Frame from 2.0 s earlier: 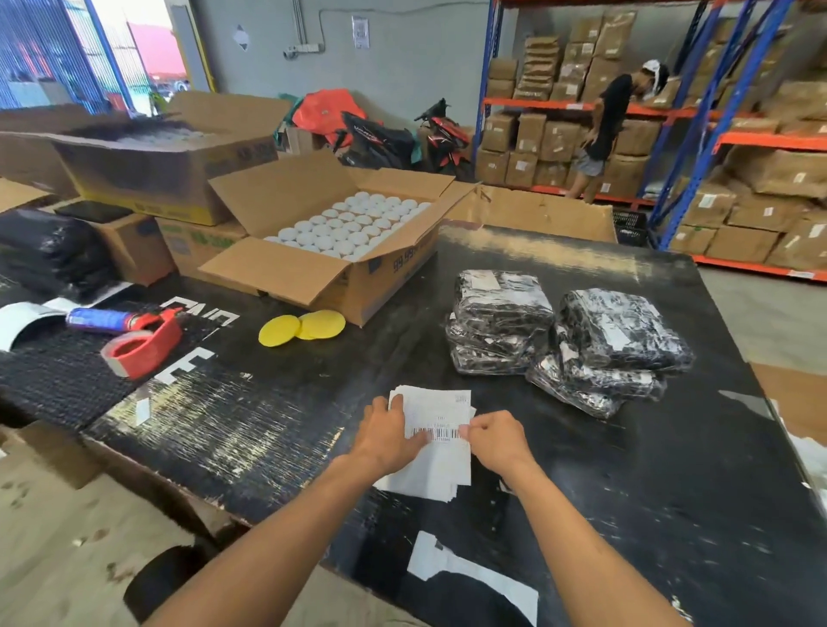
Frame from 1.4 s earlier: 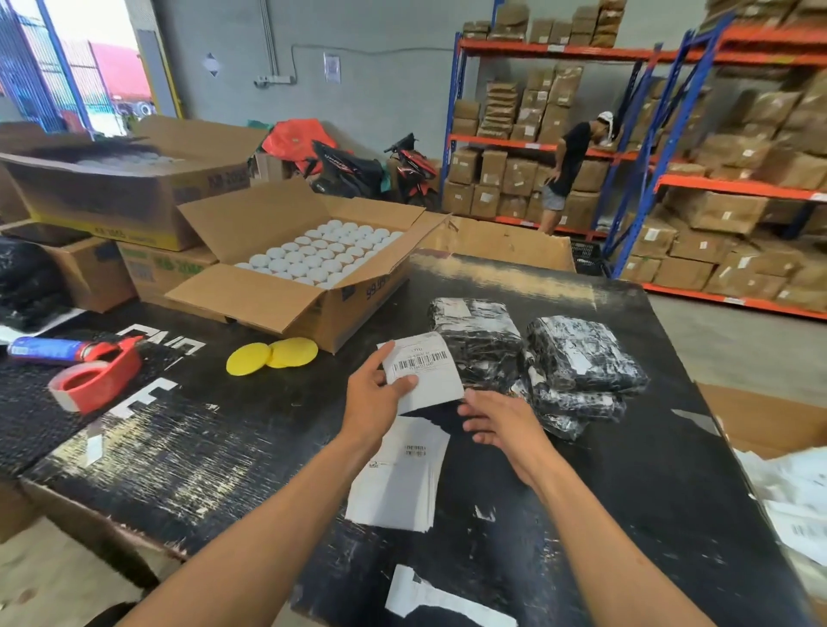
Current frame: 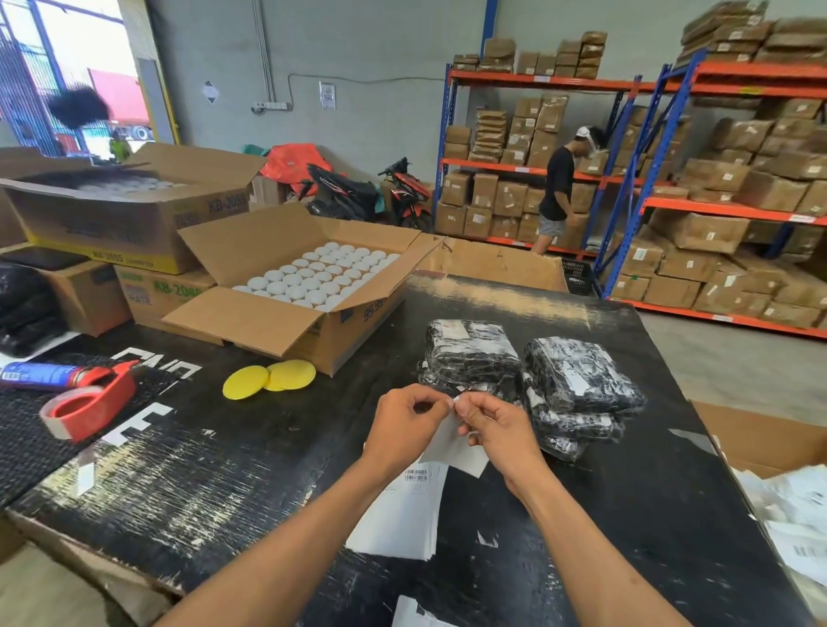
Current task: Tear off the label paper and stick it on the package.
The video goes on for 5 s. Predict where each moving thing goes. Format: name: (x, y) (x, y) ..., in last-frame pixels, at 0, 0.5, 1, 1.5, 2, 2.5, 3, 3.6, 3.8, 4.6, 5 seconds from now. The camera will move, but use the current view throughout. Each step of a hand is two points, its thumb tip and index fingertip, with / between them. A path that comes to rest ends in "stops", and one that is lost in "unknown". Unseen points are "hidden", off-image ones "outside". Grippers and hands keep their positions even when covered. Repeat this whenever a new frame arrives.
white shipping label: (452, 440) (448, 434) (444, 390) (419, 379) (387, 351) (501, 391) (589, 349) (592, 352) (586, 360) (577, 365) (581, 358)
white label backing paper: hidden hidden (455, 403) (464, 419) (496, 488) (448, 466) stops
left hand: (447, 396)/(453, 399) (429, 388)/(438, 402) (397, 353)/(404, 361) (372, 335)/(382, 346) (344, 321)/(352, 326) (480, 368)/(483, 371) (562, 335)/(552, 348) (568, 347)/(569, 347) (557, 350)/(566, 349) (569, 366)/(540, 348) (562, 367)/(537, 347)
right hand: (458, 403)/(451, 402) (453, 405)/(446, 412) (474, 420)/(469, 429) (508, 446)/(505, 455) (512, 482)/(522, 501) (530, 367)/(500, 407) (604, 347)/(593, 341) (610, 357)/(623, 348) (600, 365)/(609, 356) (612, 363)/(617, 370) (579, 382)/(564, 364)

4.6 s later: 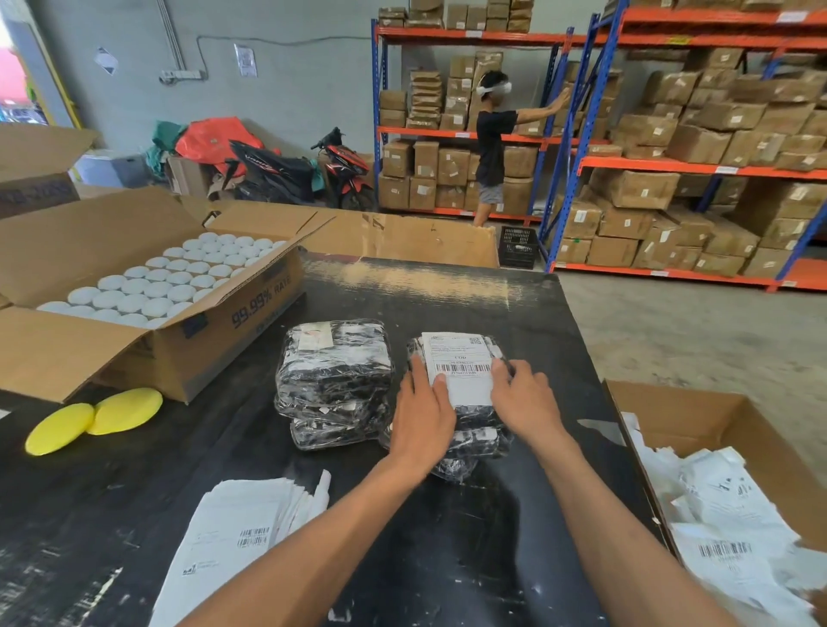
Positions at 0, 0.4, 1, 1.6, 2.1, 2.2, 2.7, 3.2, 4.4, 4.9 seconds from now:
white shipping label: (459, 368) (456, 363) (452, 369) (470, 376) (464, 375) (464, 376) (464, 377) (456, 376) (587, 421) (592, 417)
black plastic-wrapped package: (460, 380) (460, 380) (460, 380) (460, 380) (460, 380) (460, 380) (465, 387) (457, 386) (586, 430) (592, 427)
left hand: (441, 375)/(415, 352) (431, 378)/(411, 351) (431, 382)/(411, 356) (450, 337)/(441, 328) (423, 336)/(425, 333) (426, 334)/(421, 329) (425, 348)/(404, 337) (449, 394)/(407, 352) (573, 433)/(549, 388) (573, 390)/(541, 360)
right hand: (499, 362)/(511, 366) (448, 397)/(439, 370) (453, 357)/(438, 343) (488, 331)/(491, 342) (491, 327)/(502, 339) (493, 323)/(500, 336) (499, 345)/(499, 357) (486, 375)/(503, 360) (611, 418)/(622, 412) (610, 393)/(619, 406)

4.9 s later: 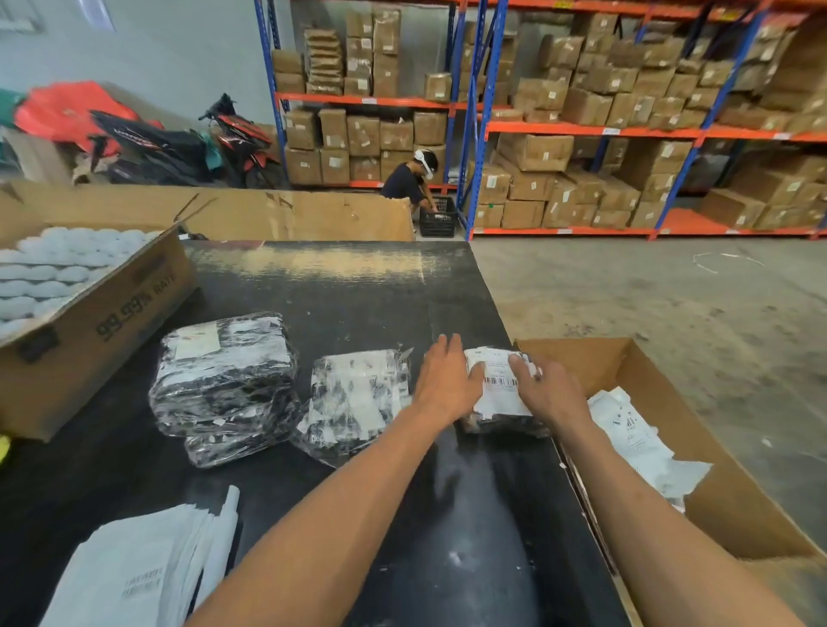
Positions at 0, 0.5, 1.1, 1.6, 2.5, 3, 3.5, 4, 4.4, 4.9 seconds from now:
white shipping label: (110, 582) (110, 582) (149, 605) (171, 595) (206, 430) (287, 429) (324, 433) (333, 436) stops
left hand: (479, 360)/(449, 333) (299, 376)/(290, 385) (107, 561)/(68, 562) (128, 549)/(79, 550) (125, 425)/(111, 407) (232, 402)/(241, 386) (276, 389)/(293, 383) (283, 385)/(302, 384) (289, 384)/(307, 387) (298, 385)/(317, 393)
right hand: (514, 357)/(524, 366) (348, 359)/(368, 350) (144, 574)/(207, 596) (205, 562)/(216, 567) (230, 480)/(239, 477) (283, 404)/(272, 422) (302, 381)/(292, 391) (313, 382)/(307, 391) (319, 385)/(313, 394) (324, 386)/(318, 397)

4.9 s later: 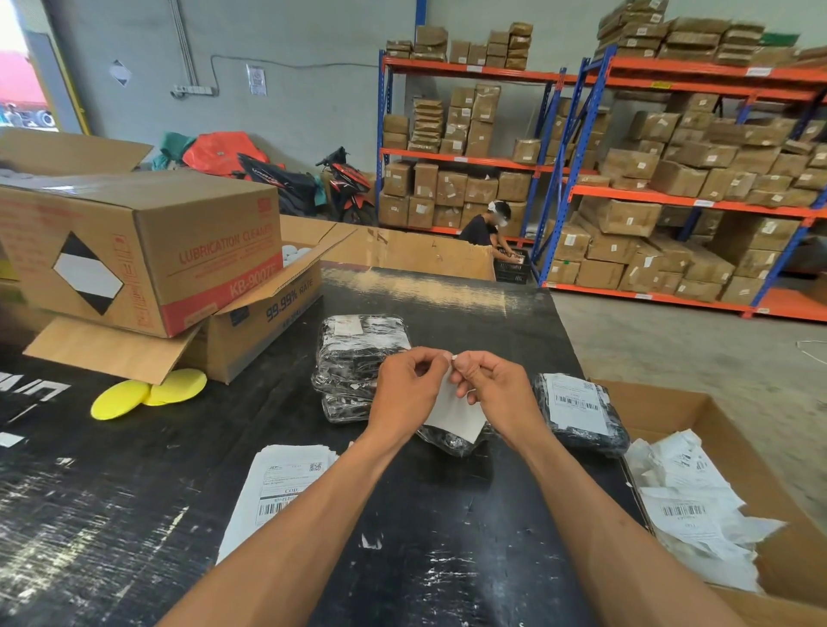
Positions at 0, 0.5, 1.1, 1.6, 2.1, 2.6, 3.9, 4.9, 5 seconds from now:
white shipping label: (455, 403) (449, 401) (448, 357) (394, 340) (338, 307) (444, 369) (466, 381) (461, 386) (455, 383)
white label backing paper: hidden hidden (454, 372) (431, 384) (407, 494) (464, 551) stops
left hand: (444, 353)/(454, 362) (442, 359)/(453, 371) (401, 321)/(409, 342) (344, 293)/(346, 318) (289, 274)/(305, 282) (456, 382)/(459, 387) (433, 372)/(436, 365) (435, 387)/(423, 370) (435, 387)/(424, 370)
right hand: (457, 359)/(451, 367) (455, 365)/(447, 373) (460, 387)/(456, 395) (468, 417)/(468, 428) (422, 482)/(435, 489) (466, 357)/(459, 373) (490, 385)/(500, 371) (493, 387)/(495, 370) (459, 378)/(459, 357)

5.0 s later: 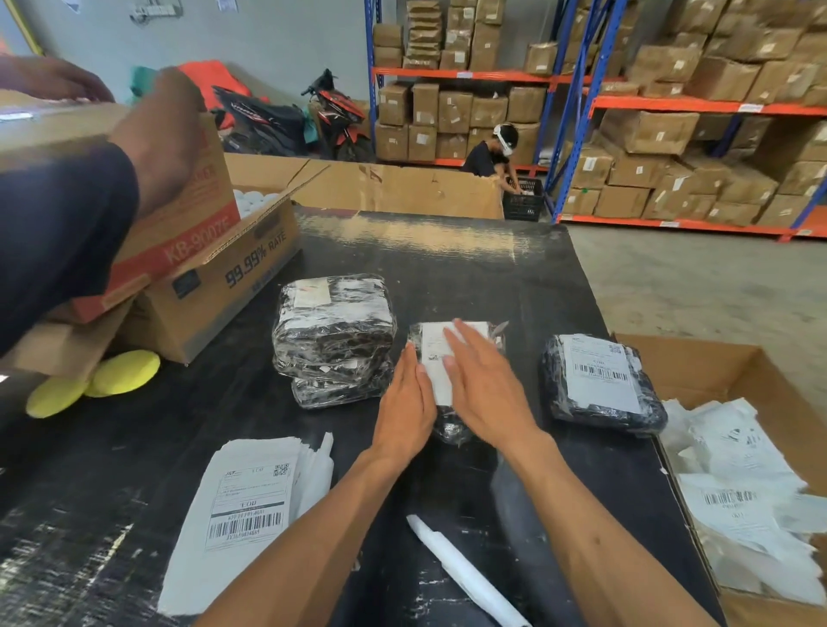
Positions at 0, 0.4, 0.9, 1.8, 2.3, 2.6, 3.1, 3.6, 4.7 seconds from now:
white shipping label: (447, 361) (453, 363) (455, 374) (465, 383) (467, 383) (466, 381) (496, 318) (618, 318) (618, 340)
black plastic-wrapped package: (454, 374) (454, 374) (454, 374) (465, 393) (467, 394) (465, 393) (493, 329) (619, 327) (616, 360)
left hand: (422, 368)/(410, 344) (425, 367)/(411, 343) (446, 324)/(396, 327) (444, 355)/(421, 368) (451, 369)/(413, 358) (458, 385)/(425, 353) (477, 310)/(455, 291) (602, 318)/(548, 298) (518, 357)/(490, 338)
right hand: (451, 356)/(452, 327) (467, 331)/(472, 313) (485, 320)/(487, 328) (486, 351)/(522, 352) (497, 367)/(524, 359) (486, 382)/(517, 362) (525, 317)/(535, 307) (645, 330)/(648, 303) (588, 338)/(593, 327)

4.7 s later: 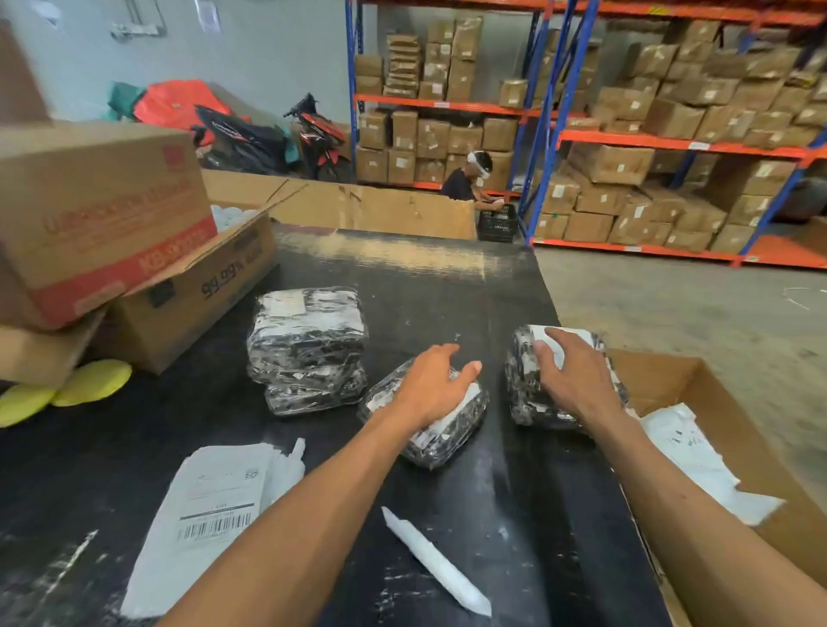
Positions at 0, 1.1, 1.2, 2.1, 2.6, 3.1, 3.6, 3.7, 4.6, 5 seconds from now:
white shipping label: (563, 346) (566, 366) stops
white shipping label: (213, 517) (242, 524) (252, 516) (336, 354) (380, 417) (390, 391) (368, 370) (342, 365) (322, 333) (435, 403)
white label backing paper: hidden hidden hidden hidden hidden (386, 408) (391, 395) (392, 395) (367, 541) (302, 584)
left hand: (477, 363)/(453, 347) (212, 521)/(219, 489) (216, 512)/(219, 482) (313, 372)/(297, 331) (383, 378)/(391, 379) (346, 358)/(354, 367) (307, 325)/(319, 335) (292, 318)/(305, 335) (298, 293)/(312, 305) (445, 445)/(446, 436)
right hand: (540, 346)/(546, 336) (271, 518)/(285, 527) (281, 509)/(296, 515) (385, 396)/(378, 403) (396, 375)/(386, 387) (406, 394)/(402, 404) (434, 414)/(441, 432) (437, 423)/(445, 441) (373, 496)/(389, 495) (455, 398)/(448, 396)

